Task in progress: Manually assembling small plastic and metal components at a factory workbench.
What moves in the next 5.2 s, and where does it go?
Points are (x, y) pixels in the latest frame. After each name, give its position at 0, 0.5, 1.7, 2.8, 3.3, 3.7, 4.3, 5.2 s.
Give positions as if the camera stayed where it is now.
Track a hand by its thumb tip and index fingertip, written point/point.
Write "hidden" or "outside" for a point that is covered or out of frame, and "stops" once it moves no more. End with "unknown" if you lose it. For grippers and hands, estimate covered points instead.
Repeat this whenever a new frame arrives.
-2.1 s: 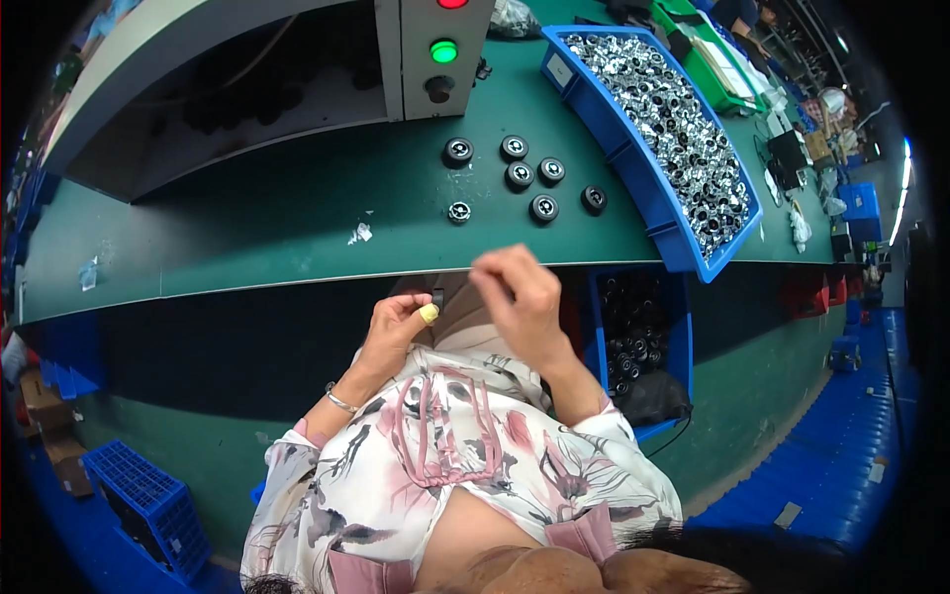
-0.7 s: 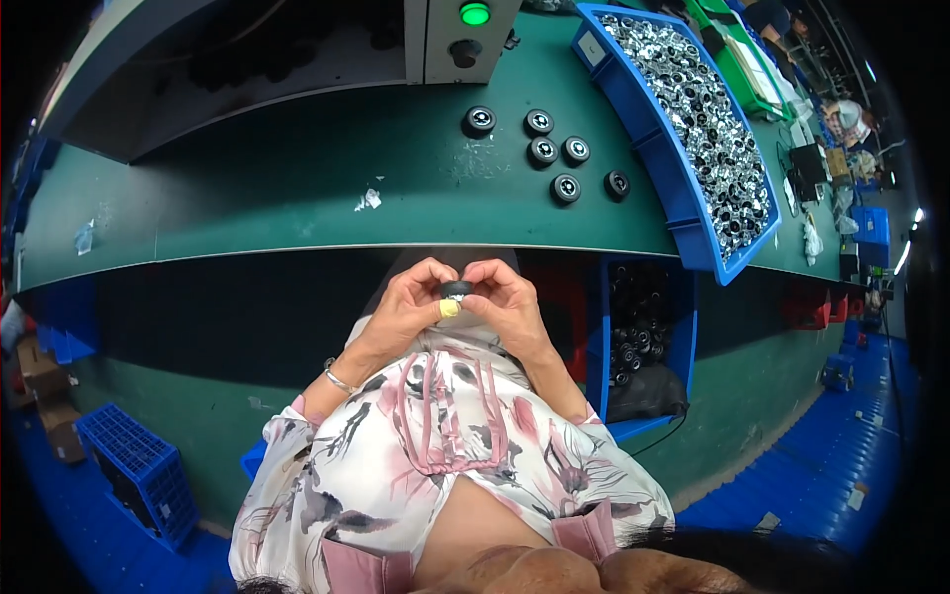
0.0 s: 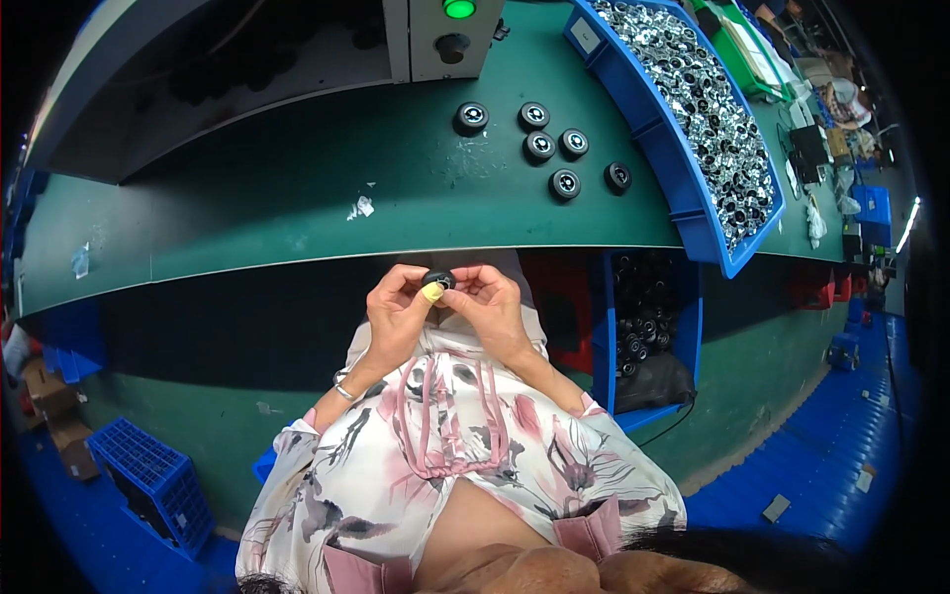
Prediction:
black toy wheel tire: (438, 281) (438, 276) (439, 273) (446, 277) (448, 282) (448, 281) (476, 282) (467, 291)
chrome wheel hub: (444, 287) hidden hidden hidden (450, 284) (459, 283) (476, 281) (468, 287)
left hand: (439, 286)/(435, 277) (442, 280)/(445, 268) (446, 283)/(446, 260) (444, 284)/(440, 261) (444, 293)/(448, 276) (449, 292)/(448, 278) (455, 280)/(470, 280) (463, 305)/(466, 295)
right hand: (444, 295)/(450, 275) (451, 286)/(455, 274) (453, 282)/(455, 267) (459, 277)/(458, 274) (464, 274)/(455, 279) (462, 303)/(462, 263) (486, 305)/(475, 263) (482, 288)/(465, 283)

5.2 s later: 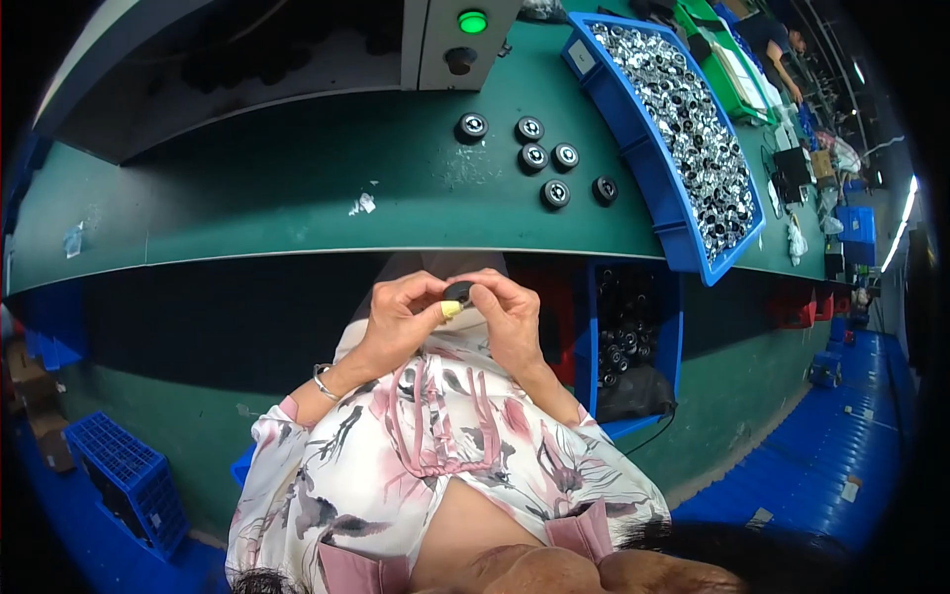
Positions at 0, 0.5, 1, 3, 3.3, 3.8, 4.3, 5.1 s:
black toy wheel tire: (459, 293) (454, 290) (460, 143) (496, 145) stops
chrome wheel hub: (460, 288) (456, 291) hidden (496, 142) stops
black toy wheel tire: hidden hidden hidden (436, 297) (450, 279) (449, 283) (452, 285) (436, 285)
black wheel with chrome hub: (471, 128) (471, 128) (475, 127) (507, 121) stops
left hand: (455, 305)/(457, 296) (440, 283)/(457, 279) (317, 125)/(322, 102) (434, 301)/(440, 287) (451, 292)/(448, 284) (440, 293)/(444, 284) (444, 294)/(445, 281) (430, 286)/(433, 269)
right hand: (473, 289)/(457, 284) (467, 284)/(447, 262) (462, 162)/(464, 130) (454, 308)/(456, 296) (460, 291)/(453, 284) (448, 295)/(450, 294) (449, 299)/(454, 302) (442, 299)/(443, 290)

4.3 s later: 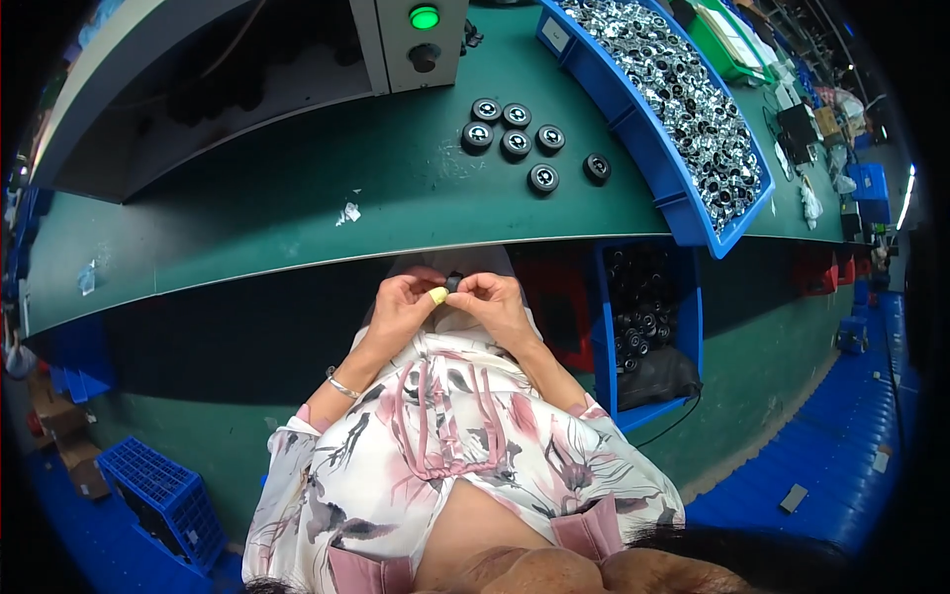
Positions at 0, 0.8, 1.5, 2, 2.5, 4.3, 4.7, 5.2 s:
right hand: (451, 297)/(458, 299) (445, 297)/(445, 288) (446, 295)/(445, 290) (449, 293)/(449, 287) (457, 284)/(452, 281) (449, 295)/(451, 287) stops

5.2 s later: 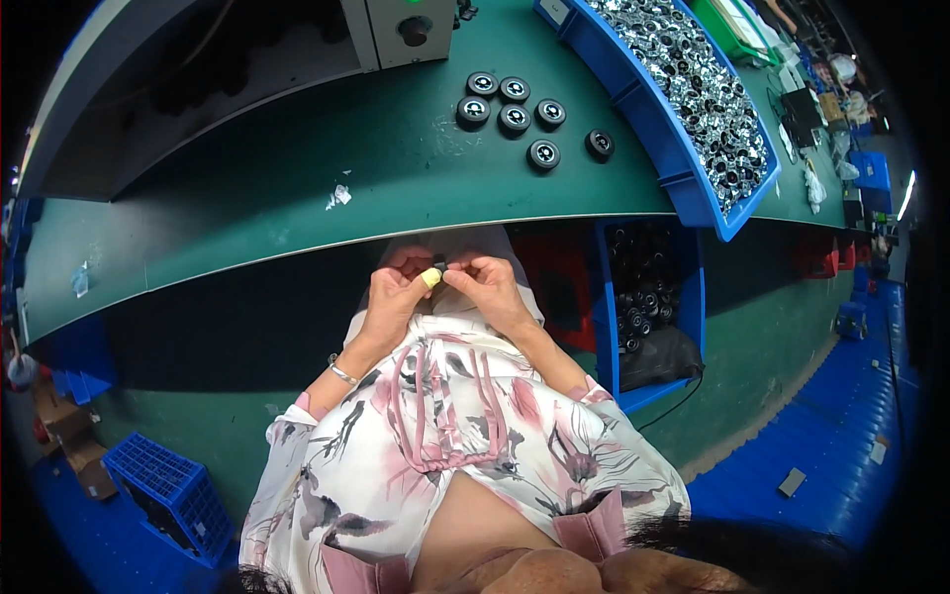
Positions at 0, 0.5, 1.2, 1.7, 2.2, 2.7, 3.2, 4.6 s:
black toy wheel tire: (439, 269) (445, 268) (445, 268) (471, 250) (470, 258) (464, 261) (469, 264) (458, 267)
chrome wheel hub: hidden hidden hidden (508, 259) (479, 263) (471, 263) (472, 270) (463, 271)
left hand: (435, 275)/(432, 256) (442, 276)/(443, 262) (445, 275)/(454, 250) (465, 248)/(478, 236) (467, 265)/(471, 250) (466, 268)/(470, 256) (467, 274)/(468, 257) (453, 268)/(454, 259)
right hand: (448, 275)/(446, 271) (450, 276)/(448, 280) (692, 130)/(698, 118) (518, 273)/(519, 247) (481, 276)/(490, 256) (475, 282)/(479, 259) (475, 279)/(481, 257) (465, 273)/(470, 261)

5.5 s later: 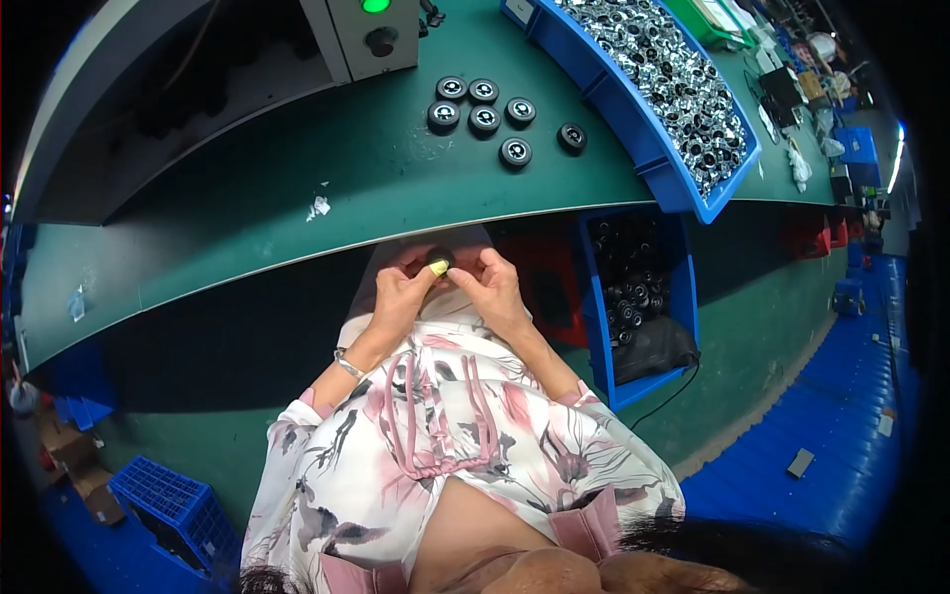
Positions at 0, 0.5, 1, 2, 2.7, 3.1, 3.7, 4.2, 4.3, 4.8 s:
chrome wheel hub: hidden hidden hidden (449, 264) (436, 266) hidden hidden hidden (445, 268) (430, 247)
left hand: (441, 265)/(445, 255) (444, 271)/(446, 257) (438, 267)/(441, 263) (438, 277)/(446, 259) (436, 271)/(439, 257) (429, 264)/(436, 251) (443, 267)/(443, 254) (449, 281)/(452, 247) (444, 277)/(445, 243) (407, 261)/(424, 251)
right hand: (451, 273)/(452, 262) (457, 268)/(457, 249) (452, 276)/(450, 254) (464, 263)/(451, 256) (451, 276)/(441, 245) (446, 270)/(438, 242) (455, 261)/(453, 253) (456, 274)/(460, 258) (450, 282)/(452, 245) (432, 268)/(423, 220)

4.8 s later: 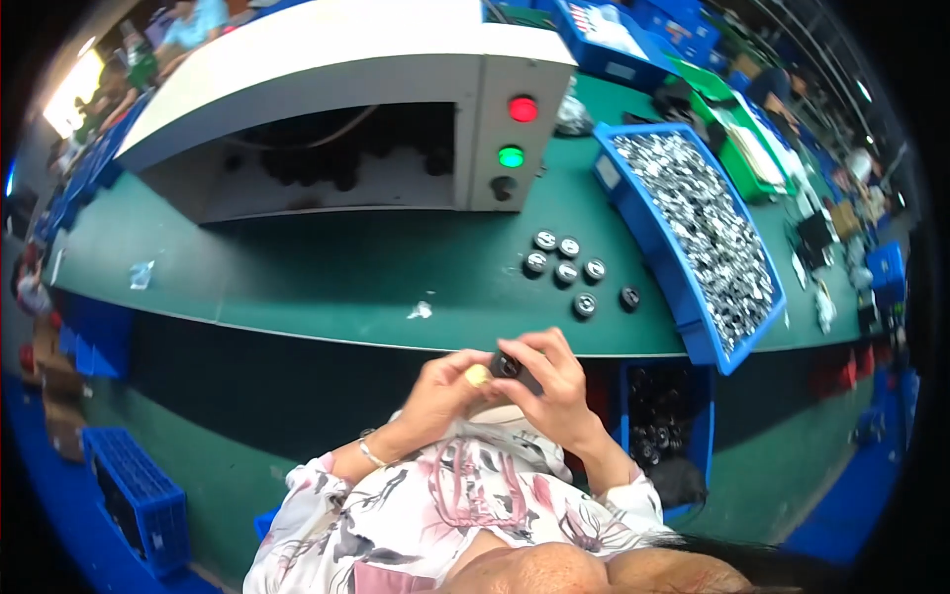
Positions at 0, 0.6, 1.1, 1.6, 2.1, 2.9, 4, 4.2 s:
black toy wheel tire: (506, 365) (526, 295) (561, 279) (594, 264) stops
chrome wheel hub: (509, 365) hidden hidden (594, 262) stops
black toy wheel tire: hidden hidden hidden (348, 178) (415, 248) (465, 375) (494, 381) (495, 388)
black wheel with chrome hub: (568, 247) (568, 247) (587, 212) stops
left hand: (486, 372)/(499, 367) (458, 364)/(461, 357) (466, 357)/(469, 353) (337, 194)/(341, 179) (412, 261)/(412, 253) (464, 387)/(461, 356) (489, 393)/(487, 387) (488, 393)/(490, 392)
right hand: (504, 381)/(510, 343) (512, 312)/(517, 264) (551, 253)/(558, 221) (489, 297)/(488, 255) (561, 297)/(556, 281) (476, 392)/(486, 383) (501, 387)/(498, 386) (499, 389)/(498, 395)

